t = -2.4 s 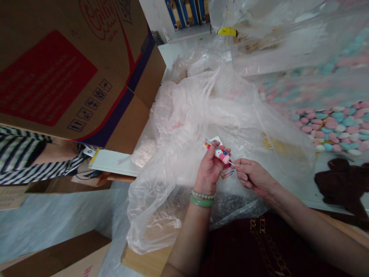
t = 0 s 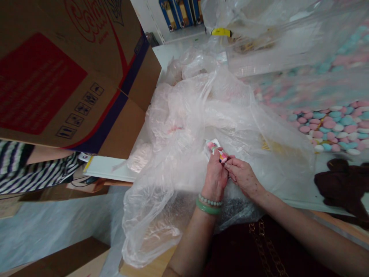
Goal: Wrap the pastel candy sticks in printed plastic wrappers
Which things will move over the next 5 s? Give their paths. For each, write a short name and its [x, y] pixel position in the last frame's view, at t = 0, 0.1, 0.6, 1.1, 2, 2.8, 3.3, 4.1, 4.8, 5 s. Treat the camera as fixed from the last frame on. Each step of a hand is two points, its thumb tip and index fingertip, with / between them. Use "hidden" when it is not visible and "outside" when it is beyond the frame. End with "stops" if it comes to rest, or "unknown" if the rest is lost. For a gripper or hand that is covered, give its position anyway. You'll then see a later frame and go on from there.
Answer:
left hand: [215, 148]/[222, 150] [218, 151]/[224, 151] [213, 147]/[221, 148] [224, 157]/[221, 153] [215, 152]/[221, 154] [224, 155]/[227, 159] [222, 152]/[225, 158] [228, 167]/[226, 170] [228, 167]/[225, 162] [227, 166]/[225, 162]
right hand: [224, 165]/[226, 169] [224, 164]/[226, 169] [225, 163]/[226, 167] [228, 160]/[229, 163] [227, 165]/[226, 170] [228, 161]/[231, 168] [232, 163]/[237, 170] [233, 163]/[237, 168] stops

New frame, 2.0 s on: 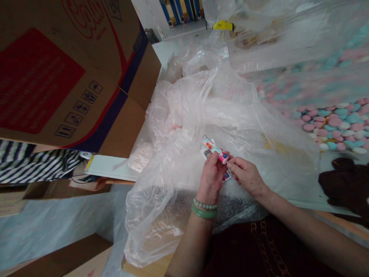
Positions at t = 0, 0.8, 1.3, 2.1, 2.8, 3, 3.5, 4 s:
left hand: [216, 151]/[222, 153] [225, 154]/[228, 158] [223, 151]/[227, 157] [229, 166]/[228, 169] [229, 167]/[226, 161] [228, 165]/[226, 161] [224, 166]/[226, 164] [225, 168]/[227, 171]
right hand: [228, 164]/[227, 169] [229, 160]/[233, 167] [233, 162]/[238, 169] [234, 162]/[238, 167] [235, 161]/[238, 166] [234, 162]/[235, 167] [233, 165]/[231, 167] [229, 170]/[230, 176]

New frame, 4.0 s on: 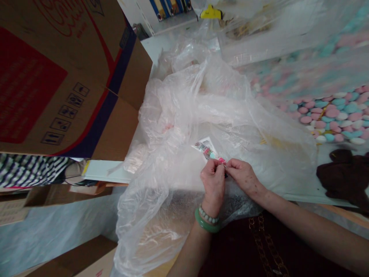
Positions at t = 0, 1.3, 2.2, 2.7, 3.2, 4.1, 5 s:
pastel marshmallow candy stick: [214, 156] [215, 156] [211, 158] [218, 163] [220, 165] [264, 154] [234, 149]
printed plastic wrapper: [210, 153] [213, 154] [207, 155] [213, 159] [217, 163] [264, 154] [235, 147]
left hand: [222, 166]/[224, 170] [224, 169]/[226, 172] [223, 159]/[228, 163] [236, 167]/[247, 163] [236, 161]/[241, 164] [259, 173]/[257, 180] [237, 162]/[236, 168]
right hand: [226, 168]/[227, 174] [232, 171]/[227, 166] [232, 175]/[226, 171] [234, 173]/[238, 178] [239, 182]/[232, 175] [255, 166]/[254, 161] [322, 153]/[316, 157]

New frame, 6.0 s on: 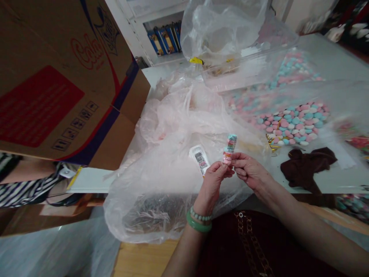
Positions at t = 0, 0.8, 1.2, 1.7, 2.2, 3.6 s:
pastel marshmallow candy stick: [229, 151] [223, 153] [224, 154] [228, 156] [228, 154] [212, 185]
printed plastic wrapper: [230, 149] [224, 152] [225, 153] [228, 154] [228, 153] [212, 185]
gold twist tie: [227, 164] [223, 170] [223, 170] [224, 167] [224, 165] [213, 167]
left hand: [228, 164]/[231, 167] [221, 165]/[220, 172] [223, 166]/[221, 171] [227, 168]/[226, 175] [226, 165]/[226, 173] [207, 163]/[221, 173]
right hand: [231, 162]/[232, 158] [228, 171]/[227, 174] [230, 172]/[228, 178] [226, 167]/[226, 170] [226, 167]/[226, 170] [214, 176]/[220, 178]

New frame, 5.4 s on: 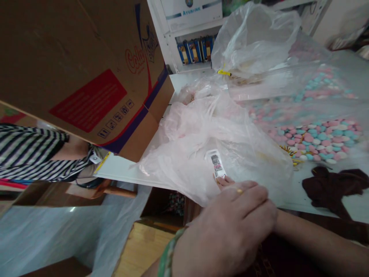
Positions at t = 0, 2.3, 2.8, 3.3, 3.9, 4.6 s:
large translucent plastic bag: [210, 148] [195, 135] [198, 137] [207, 141] stops
pastel marshmallow candy stick: hidden hidden [188, 147] [187, 149] [226, 150] [248, 146]
printed plastic wrapper: [217, 165] [217, 165] [217, 165] [217, 165] [222, 172] [222, 173]
right hand: [217, 193]/[217, 194] [232, 139]/[233, 138] unknown

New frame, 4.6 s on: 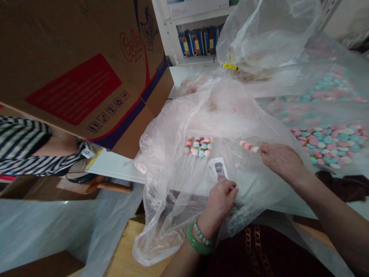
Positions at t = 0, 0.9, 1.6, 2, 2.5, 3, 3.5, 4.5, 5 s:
pastel marshmallow candy stick: [250, 147] [243, 158] [232, 155] [232, 152] [230, 155] [236, 151] [232, 151] [229, 154] [233, 152]
printed plastic wrapper: [221, 174] [207, 163] [211, 162] [218, 166] [217, 170] [217, 170] [217, 167] [215, 168] [219, 168]
left hand: [234, 189]/[234, 192] [210, 168]/[212, 169] [206, 172]/[207, 176] [225, 167]/[227, 165] [228, 169]/[225, 171] [221, 162]/[221, 164] [225, 162]/[225, 162] [213, 159]/[213, 165] [221, 162]/[224, 168]
right hand: [258, 154]/[257, 159] [251, 173]/[256, 178] [233, 173]/[237, 177] [230, 169]/[230, 170] [229, 174]/[233, 176] [233, 170]/[238, 174] [229, 171]/[234, 173] [228, 170]/[232, 175] [230, 167]/[236, 176]

